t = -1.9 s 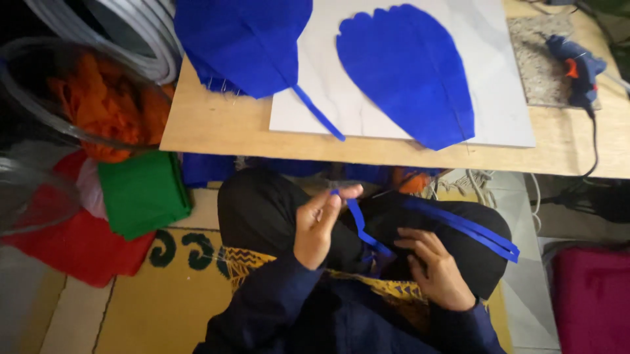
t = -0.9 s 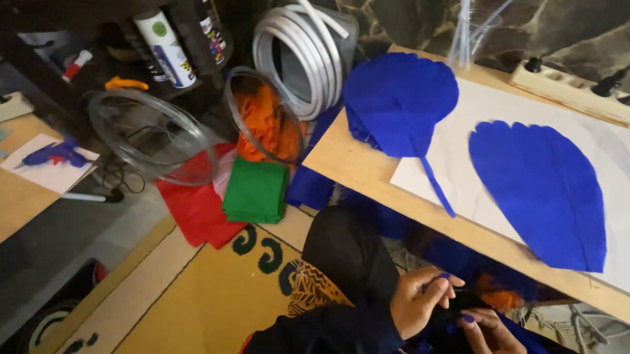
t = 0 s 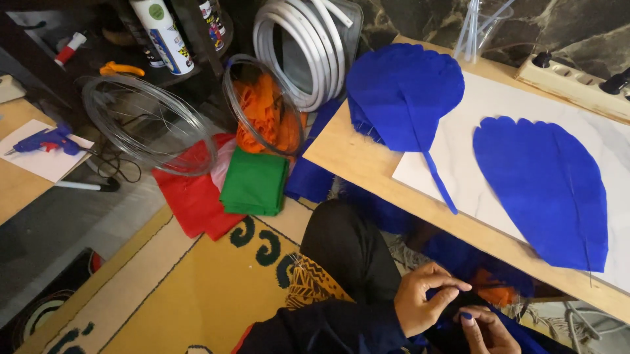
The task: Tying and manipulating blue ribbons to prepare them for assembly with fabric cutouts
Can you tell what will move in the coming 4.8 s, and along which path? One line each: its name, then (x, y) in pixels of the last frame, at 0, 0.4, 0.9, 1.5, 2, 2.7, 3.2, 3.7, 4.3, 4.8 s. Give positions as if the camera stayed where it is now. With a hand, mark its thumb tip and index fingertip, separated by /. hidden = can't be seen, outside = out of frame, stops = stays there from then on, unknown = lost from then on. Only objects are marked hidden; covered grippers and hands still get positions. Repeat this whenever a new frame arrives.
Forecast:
blue ribbon strips: (457, 309) (462, 308) (466, 311) (474, 313) (474, 307) (475, 307) (477, 304) (478, 308) stops
left hand: (454, 292)/(465, 288) (457, 296)/(459, 292) (470, 305)/(467, 303) (465, 300)/(465, 297) (471, 302)/(471, 302) (479, 300)/(478, 311) (481, 301)/(477, 307) (484, 306)/(481, 314) (484, 315)/(480, 316) (481, 306)/(476, 310)
right hand: (465, 319)/(462, 315) (464, 320)/(462, 315) (470, 323)/(466, 320) (487, 324)/(485, 322) (475, 308)/(475, 316) (470, 307)/(474, 321) (477, 307)/(473, 304) (480, 310)/(473, 309) (484, 309)/(479, 316) (501, 303)/(483, 295)

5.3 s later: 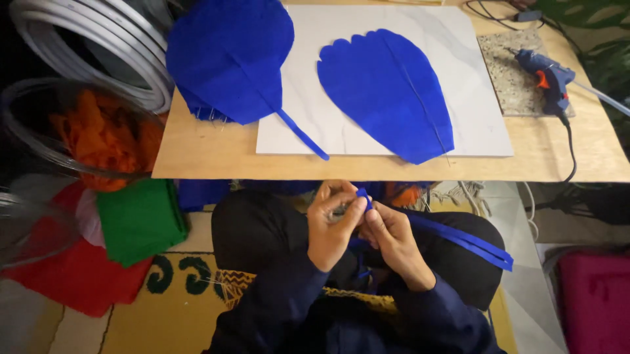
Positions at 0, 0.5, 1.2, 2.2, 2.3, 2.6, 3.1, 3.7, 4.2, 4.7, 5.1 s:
blue ribbon strips: (363, 202) (318, 189) (305, 205) (200, 232) (358, 243) (374, 243) (364, 239) (362, 244) (367, 249) (374, 239) (377, 239)
left hand: (365, 202)/(365, 203) (281, 149)/(285, 157) (228, 163)/(232, 161) (211, 221)/(216, 215) (260, 209)/(261, 206) (334, 220)/(339, 220) (361, 233)/(364, 233) (356, 230)/(360, 231) (363, 229)/(366, 234) (370, 237)/(374, 240) (372, 238)/(376, 243)
right hand: (370, 210)/(361, 233) (366, 234)/(355, 247) (365, 237)/(366, 247) (353, 264)/(362, 265) (358, 258)/(355, 258) (372, 254)/(358, 257) (365, 252)/(357, 267) (367, 244)/(371, 241) (374, 248)/(374, 249) (376, 235)/(378, 238) (377, 233)/(380, 238)

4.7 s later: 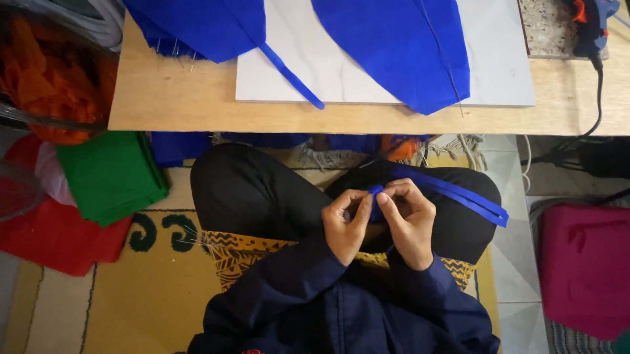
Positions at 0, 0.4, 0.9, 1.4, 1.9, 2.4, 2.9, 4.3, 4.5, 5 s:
blue ribbon strips: (376, 200) (379, 200) (380, 201) (382, 202) (389, 191) (371, 187) (354, 167) (348, 176) (349, 162) (347, 177)
left hand: (372, 198)/(375, 201) (373, 199)/(378, 204) (376, 202)/(379, 203) (378, 203)/(379, 203) (386, 197)/(391, 213) (378, 169)/(395, 179) (347, 159)/(368, 161) (318, 130)/(337, 133) (336, 139)/(356, 142) (317, 136)/(335, 137)
right hand: (378, 195)/(380, 198) (380, 193)/(383, 198) (382, 194)/(384, 196) (384, 195)/(382, 198) (388, 191)/(389, 186) (419, 172)/(403, 153) (375, 193)/(372, 185) (397, 189)/(388, 182) (400, 184)/(388, 151) (359, 194)/(353, 208)

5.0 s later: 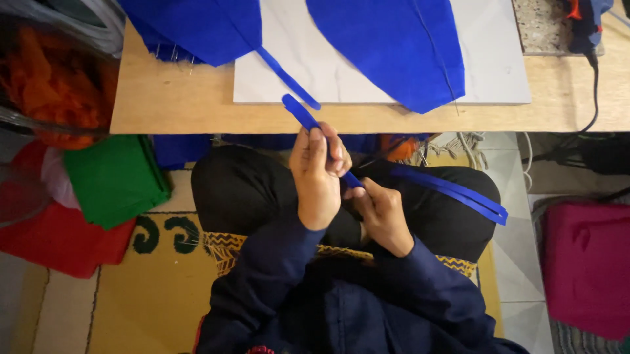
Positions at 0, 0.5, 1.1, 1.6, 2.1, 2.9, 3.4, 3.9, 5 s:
blue ribbon strips: (345, 172) (317, 158) (344, 145) (345, 135) (335, 131) (465, 207) (461, 202) (458, 203) (453, 200)
left hand: (314, 131)/(332, 132) (267, 108)/(285, 108) (333, 111)/(351, 115) (329, 85)/(348, 88) (298, 74)/(309, 76) (418, 182)/(419, 180) (410, 179)/(407, 172) (400, 179)/(396, 171) (393, 173)/(389, 166)
right hand: (356, 189)/(351, 203) (357, 198)/(358, 216) (361, 169)/(343, 152) (361, 164)/(351, 188) (372, 178)/(366, 199) (521, 237)/(512, 241) (510, 230)/(511, 233) (509, 232)/(512, 235) (508, 238)/(513, 242)

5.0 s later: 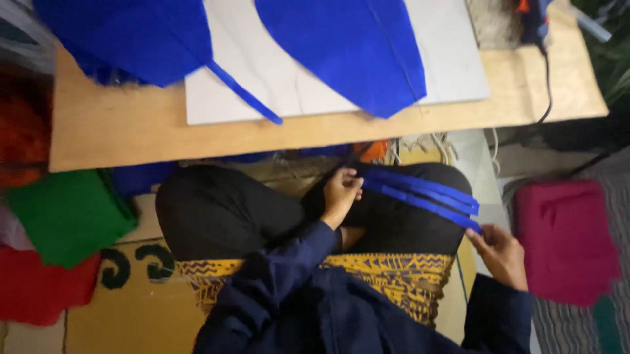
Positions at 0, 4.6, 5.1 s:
blue ribbon strips: (418, 204) (421, 216) (421, 216)
left hand: (359, 182)/(354, 175) (328, 168)/(311, 169) (328, 167)/(312, 168)
right hand: (472, 235)/(477, 238) (607, 165)/(613, 143) (570, 154)/(569, 133)

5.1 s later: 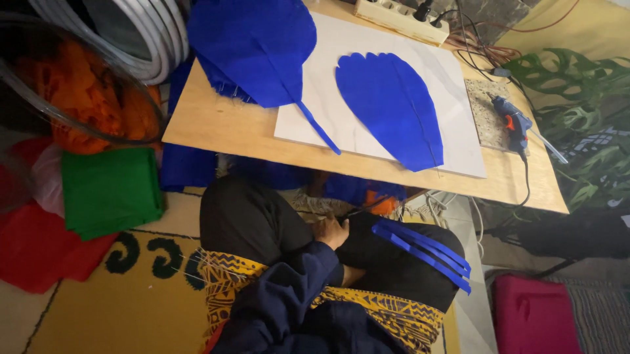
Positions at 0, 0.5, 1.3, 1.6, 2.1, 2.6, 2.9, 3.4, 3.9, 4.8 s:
single blue ribbon strip: (298, 102) (298, 102) (298, 102) (299, 106) (315, 146) (347, 185) (367, 228) (382, 237) (447, 257) (434, 267)
left hand: (347, 221)/(330, 219) (345, 223)/(329, 222) (351, 223)/(340, 207) (367, 217)/(352, 224) (375, 211)/(380, 188) (379, 222)/(391, 222) (363, 204)/(373, 199) (367, 204)/(366, 203) (396, 222)/(399, 223) (384, 230)/(383, 231)

